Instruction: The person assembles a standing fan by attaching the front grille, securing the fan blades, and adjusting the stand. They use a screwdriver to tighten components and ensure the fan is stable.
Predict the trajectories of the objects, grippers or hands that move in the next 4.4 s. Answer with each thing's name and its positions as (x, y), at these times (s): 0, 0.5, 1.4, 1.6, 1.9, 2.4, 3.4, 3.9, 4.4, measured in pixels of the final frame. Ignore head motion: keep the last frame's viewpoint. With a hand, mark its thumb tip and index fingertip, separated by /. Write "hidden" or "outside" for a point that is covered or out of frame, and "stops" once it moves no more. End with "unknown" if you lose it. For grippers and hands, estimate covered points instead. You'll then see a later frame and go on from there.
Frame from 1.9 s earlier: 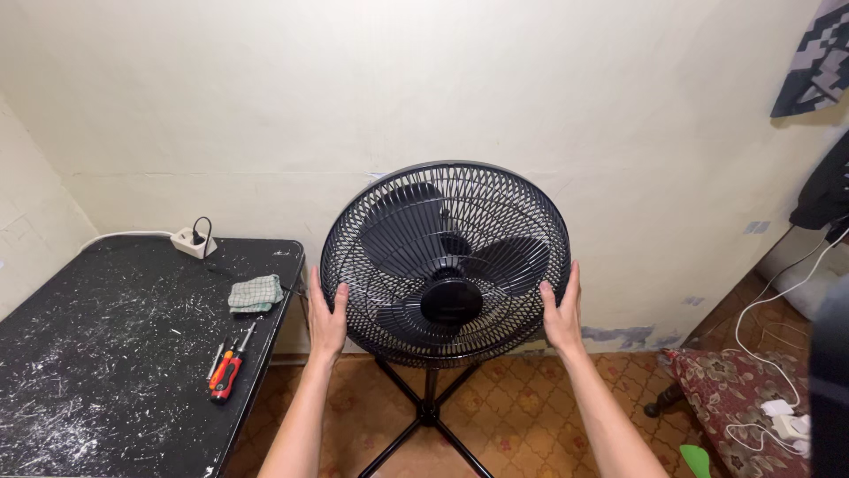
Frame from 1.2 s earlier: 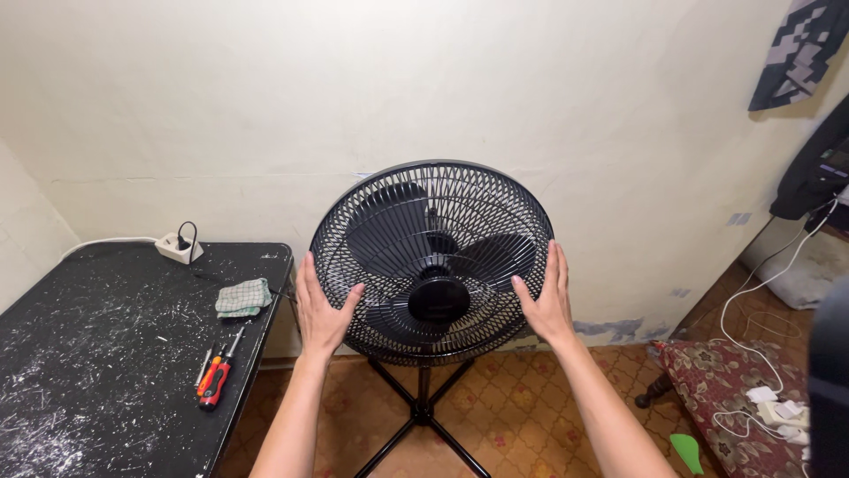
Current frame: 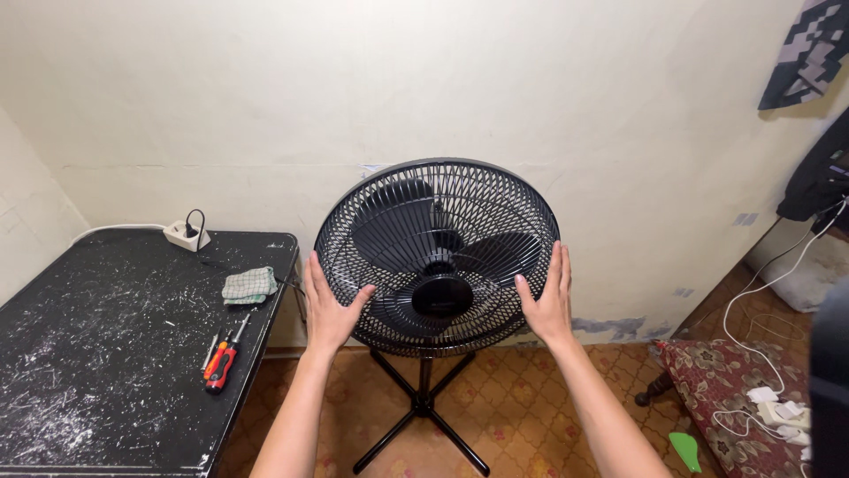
left hand: (372, 288)/(308, 252) (367, 293)/(320, 258) (279, 293)/(277, 283) (237, 301)/(224, 282) (195, 315)/(181, 294) (172, 295)/(150, 271) (181, 261)/(179, 242) (199, 267)/(200, 241) (202, 270)/(205, 241)
right hand: (518, 277)/(561, 241) (504, 284)/(534, 245) (381, 315)/(374, 291) (340, 322)/(328, 301) (287, 330)/(271, 302) (243, 292)/(238, 266) (219, 233)/(233, 212) (204, 242)/(213, 237) (200, 229)/(201, 231)

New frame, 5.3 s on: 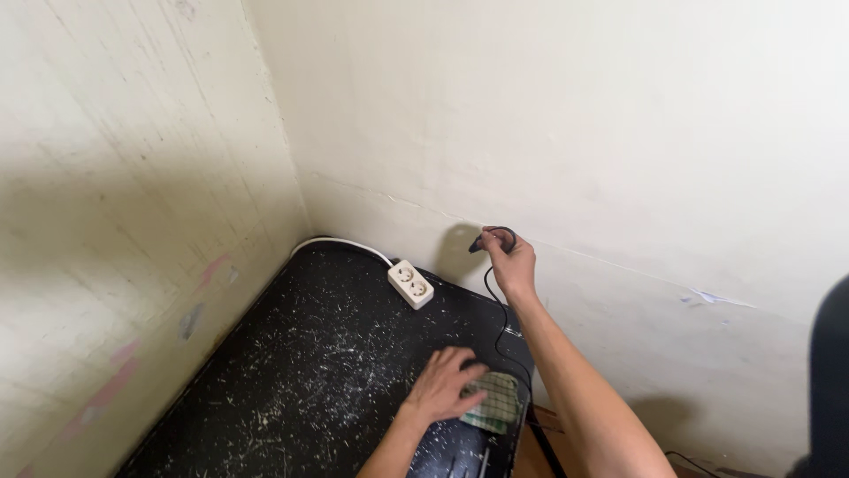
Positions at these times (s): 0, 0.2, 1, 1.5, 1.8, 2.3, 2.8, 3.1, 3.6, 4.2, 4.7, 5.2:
black power cord with plug: (494, 285) (508, 301) outside outside outside outside outside outside outside outside outside outside
green checkered cloth: (492, 401) (486, 395) (499, 477) stops
left hand: (478, 392)/(475, 372) (471, 412)/(469, 390) (575, 433)/(570, 416) outside outside (543, 462)/(542, 449) (559, 462)/(544, 446) (602, 445)/(605, 427) (622, 466)/(659, 454) outside outside outside/(794, 442)
right hand: (486, 233)/(483, 234) (498, 243)/(495, 242) (608, 399)/(595, 386) outside outside outside outside outside outside outside outside outside

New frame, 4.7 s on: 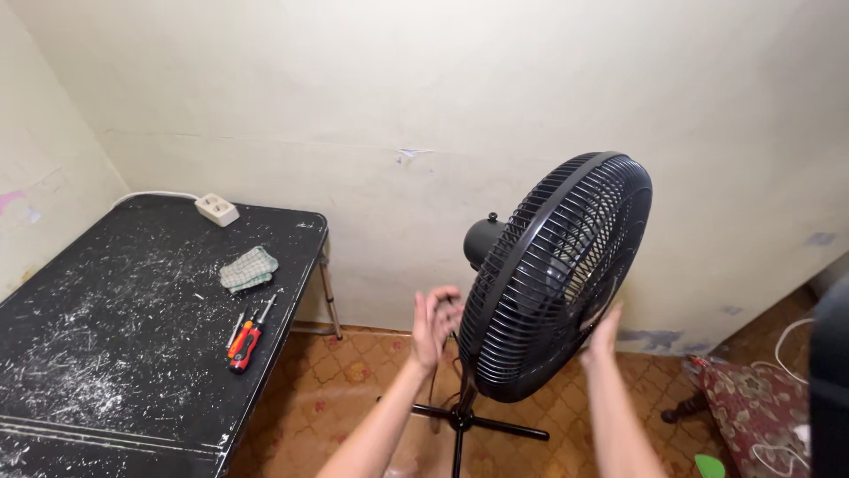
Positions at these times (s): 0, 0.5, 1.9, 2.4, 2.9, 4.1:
black standing fan: (547, 276) (591, 282) (550, 247) stops
black power cord with plug: (435, 378) (461, 300) (435, 326) (430, 337) (432, 337) (397, 372)
left hand: (418, 294)/(454, 289) (497, 232)/(487, 218) (432, 292)/(441, 267) (419, 297)/(425, 290) (439, 349)/(435, 312) (380, 322)/(388, 335)
right hand: (620, 303)/(583, 294) (612, 338)/(573, 318) (475, 370)/(472, 355) (426, 344)/(430, 318) (429, 309)/(434, 308) (409, 406)/(406, 398)

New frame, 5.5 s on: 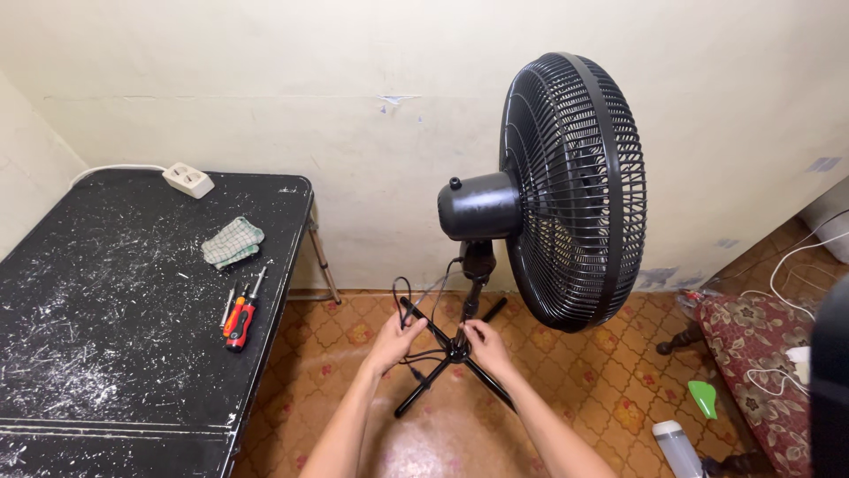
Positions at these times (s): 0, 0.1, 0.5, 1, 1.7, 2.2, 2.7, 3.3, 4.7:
black power cord with plug: (422, 325) (416, 324) (430, 328) (440, 323) (447, 319) (448, 321) (456, 330) stops
left hand: (425, 318)/(413, 325) (418, 321)/(404, 324) (435, 318)/(421, 326) (445, 316)/(451, 323) (441, 314)/(451, 319) (442, 319)/(439, 320) (458, 333)/(461, 324) (451, 318)/(447, 320) (439, 315)/(441, 315)
right hand: (461, 325)/(458, 321) (452, 315)/(448, 316) (445, 319)/(442, 312) (446, 326)/(454, 306) (456, 303)/(453, 300) (452, 305)/(453, 307) (457, 305)/(462, 309) (454, 312)/(452, 314) (451, 315)/(445, 316)

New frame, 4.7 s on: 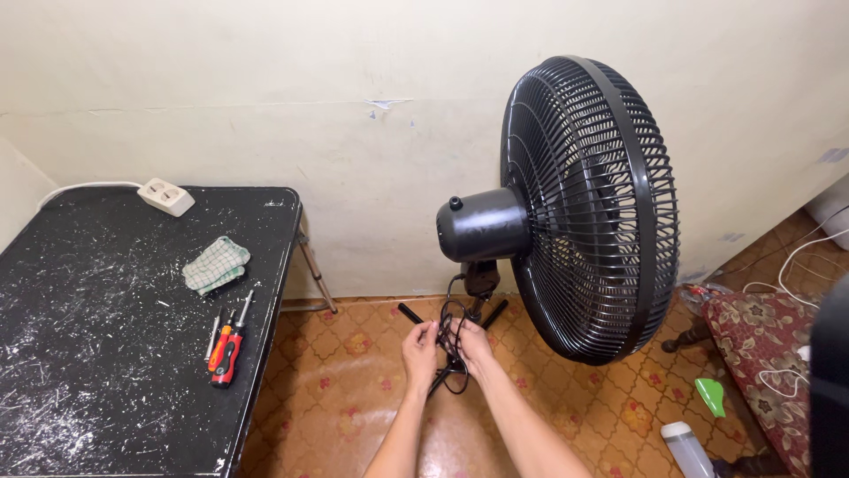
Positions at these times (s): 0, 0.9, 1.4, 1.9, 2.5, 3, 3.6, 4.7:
left hand: (436, 322)/(438, 322) (446, 324)/(447, 320) (444, 323)/(442, 321) (452, 329)/(445, 324) (457, 337)/(452, 318) (441, 324)/(436, 323) (451, 325)/(447, 326) (456, 322)/(456, 326)
right hand: (449, 320)/(443, 321) (460, 326)/(453, 308) (456, 325)/(457, 320) (458, 321)/(457, 317) (457, 320)/(459, 320) (461, 322)/(461, 321) (455, 328)/(458, 326) (456, 333)/(463, 331)

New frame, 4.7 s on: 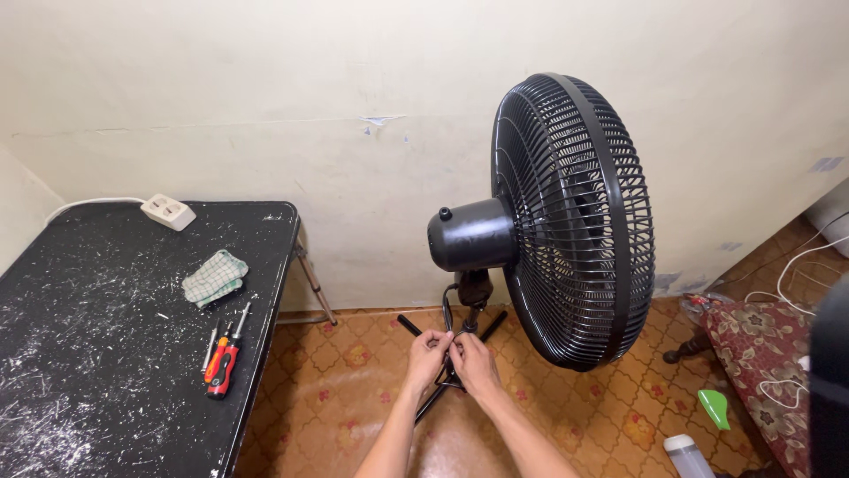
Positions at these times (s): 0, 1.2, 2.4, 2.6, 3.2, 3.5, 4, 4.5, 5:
black standing fan: (550, 232) (550, 232) (550, 232) (557, 233) (526, 234) (497, 249) (496, 262) (458, 234) (432, 253)
black power cord with plug: (448, 345) (447, 355) (449, 295) hidden hidden hidden hidden hidden hidden
left hand: (450, 333)/(450, 337) (446, 354)/(436, 328) (462, 311)/(435, 284) (487, 293)/(446, 270) (478, 264)/(460, 258) (431, 288)/(442, 284) (436, 328)/(441, 320) (433, 286)/(440, 281) (439, 311)/(447, 305)
right hand: (449, 343)/(456, 342) (446, 353)/(447, 340) (534, 321)/(535, 310) (574, 314)/(565, 301) (575, 311)/(554, 300) (554, 320)/(548, 326) (606, 258)/(599, 241) (569, 309)/(593, 277) (543, 330)/(541, 302)

